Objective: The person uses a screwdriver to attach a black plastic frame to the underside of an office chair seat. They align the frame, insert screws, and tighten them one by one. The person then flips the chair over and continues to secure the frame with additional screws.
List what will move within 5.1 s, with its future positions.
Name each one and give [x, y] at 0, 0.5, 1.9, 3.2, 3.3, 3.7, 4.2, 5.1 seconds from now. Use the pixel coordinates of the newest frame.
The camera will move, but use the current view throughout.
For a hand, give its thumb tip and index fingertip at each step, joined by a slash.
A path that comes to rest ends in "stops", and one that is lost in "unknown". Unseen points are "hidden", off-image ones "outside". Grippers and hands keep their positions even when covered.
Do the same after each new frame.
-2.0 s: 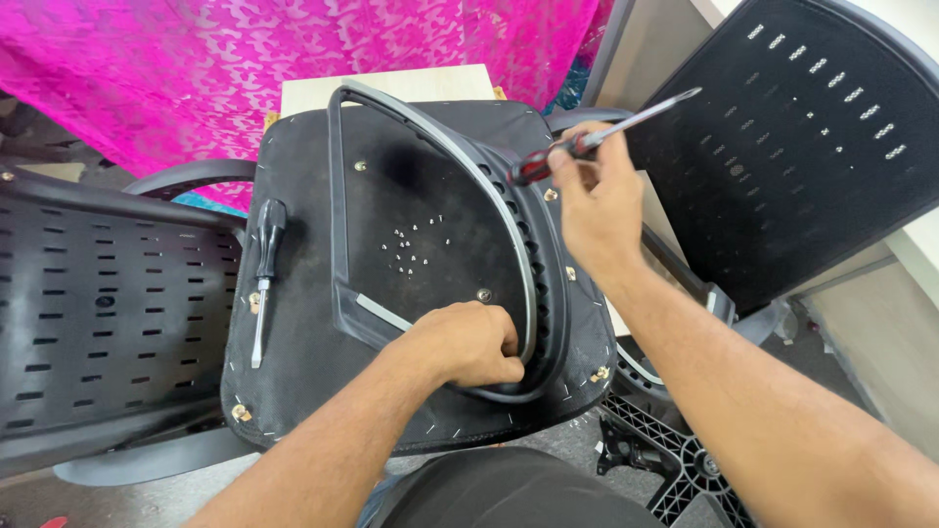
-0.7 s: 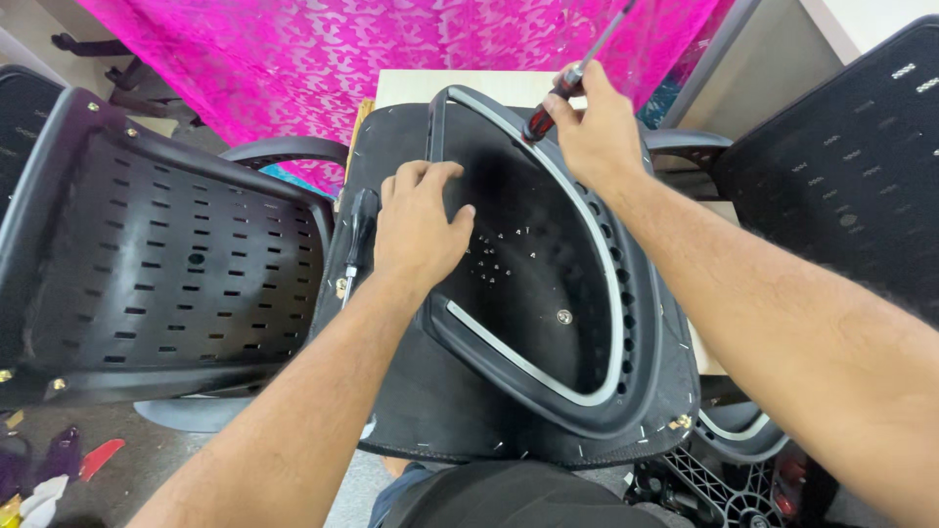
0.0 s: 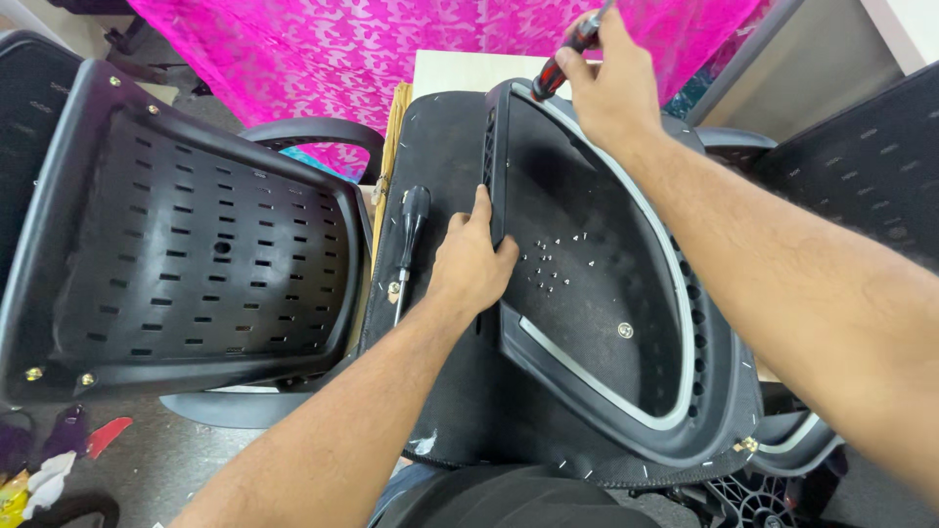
black plastic armrest frame: [668, 249] [672, 243] [609, 137] [645, 207] [648, 209] [642, 207] [658, 221] [658, 221]
red and black screwdriver: [581, 37] [859, 160] outside [765, 399] [763, 396] [770, 402] [794, 380] [780, 417]
left hand: [512, 242]/[476, 185] [515, 221]/[472, 185] [746, 39]/outside [545, 347]/[560, 311] [566, 367]/[567, 312] [668, 354]/[662, 343] [568, 242]/[569, 232] [655, 290]/[658, 299]
right hand: [566, 42]/[584, 29] [850, 139]/[851, 122] outside [731, 377]/[719, 389] [726, 381]/[723, 397] [735, 383]/[725, 373] [820, 375]/[772, 338] [812, 459]/[773, 401]

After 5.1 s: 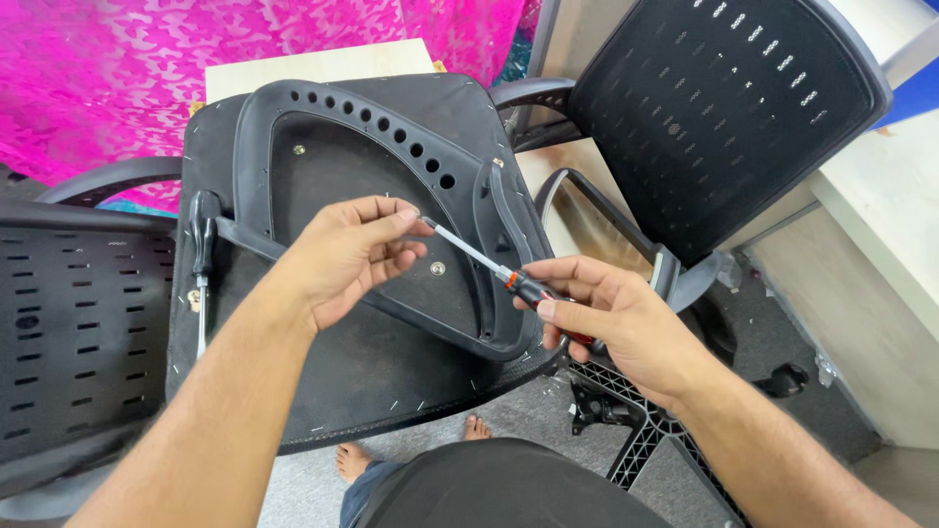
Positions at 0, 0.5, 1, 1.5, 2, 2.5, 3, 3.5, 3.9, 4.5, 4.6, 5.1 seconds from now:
red and black screwdriver: [524, 286] [537, 293] [543, 305] [555, 308] [604, 304] [583, 309] [570, 303] [553, 306] [549, 310] [546, 312] [539, 305] [542, 301]
small screw: [418, 214] [429, 231] [440, 247] [451, 244] [498, 332] [491, 337] hidden hidden hidden hidden hidden hidden
left hand: [405, 212]/[416, 221] [419, 227]/[432, 235] [434, 243]/[443, 248] [430, 249]/[444, 230] [410, 287]/[401, 274] [414, 291]/[408, 277] [417, 294]/[412, 282] stops
right hand: [546, 310]/[523, 276] [556, 317]/[532, 280] [562, 322]/[538, 295] [585, 328]/[560, 298] [620, 314]/[630, 277] [579, 323]/[586, 293] [576, 306]/[572, 265] [574, 318]/[589, 241] [554, 311]/[577, 250] [552, 309]/[567, 241] [567, 313]/[576, 238] [548, 317]/[558, 238]

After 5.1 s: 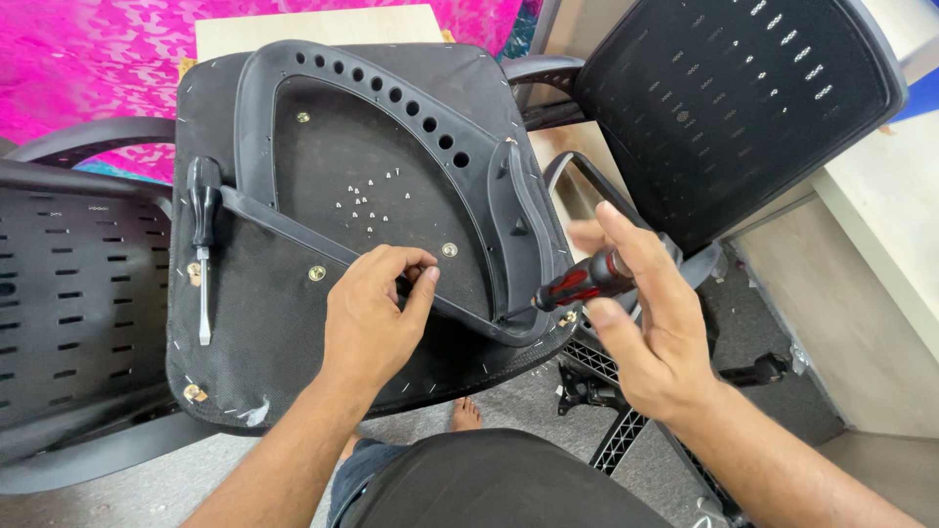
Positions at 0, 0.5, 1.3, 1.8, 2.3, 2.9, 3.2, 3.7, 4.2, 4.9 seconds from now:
red and black screwdriver: [572, 286] [573, 291] [566, 287] [553, 289] [566, 301] [549, 268] [561, 267] [562, 279] [565, 267] [625, 242]
left hand: [432, 273]/[428, 263] [432, 273]/[428, 264] [431, 273]/[426, 264] [508, 335]/[492, 283] [497, 360]/[481, 325] [487, 354]/[476, 317] [485, 356]/[475, 322] [479, 353]/[467, 322] [481, 353]/[470, 325] [443, 232]/[435, 212]
right hand: [576, 303]/[595, 221] [568, 295]/[586, 226] [564, 300]/[575, 232] [552, 295]/[555, 254] [529, 295]/[558, 266] [558, 286]/[548, 213] [531, 271]/[562, 222] [556, 294]/[570, 247] [562, 281]/[577, 222] [638, 237]/[695, 174]

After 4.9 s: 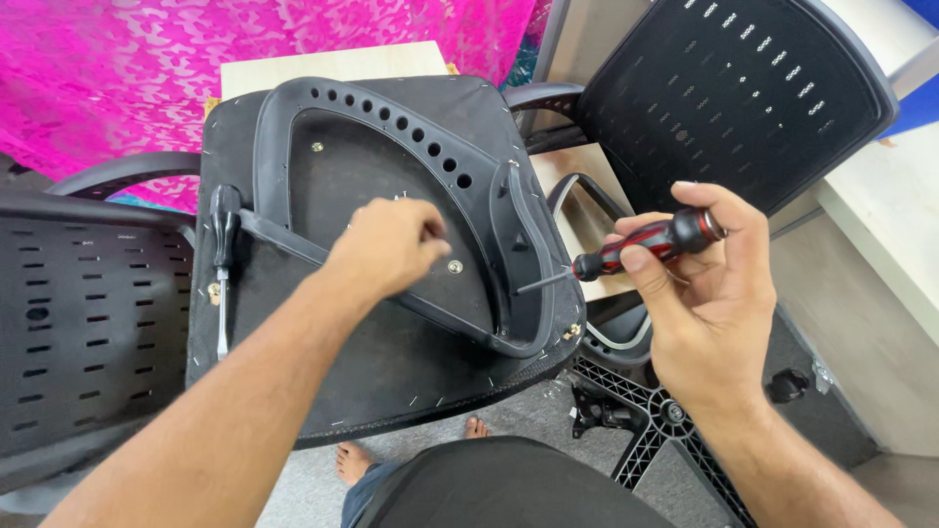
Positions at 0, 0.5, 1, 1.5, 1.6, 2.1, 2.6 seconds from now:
red and black screwdriver: [616, 255] [632, 261] [619, 218] [612, 219] [613, 219] [620, 224] [632, 214]
small screw: hidden hidden [469, 215] [474, 219] [474, 219] [481, 206] [499, 212]
left hand: [448, 252]/[441, 233] [388, 243]/[385, 232] [451, 218]/[460, 221] [459, 219]/[467, 219] [462, 219]/[471, 221] [470, 206]/[481, 210] [489, 217]/[503, 216]
right hand: [628, 251]/[678, 191] [649, 256]/[696, 204] [689, 218]/[738, 188] [673, 217]/[727, 188] [670, 215]/[727, 188] [649, 229]/[727, 209] [657, 220]/[731, 188]

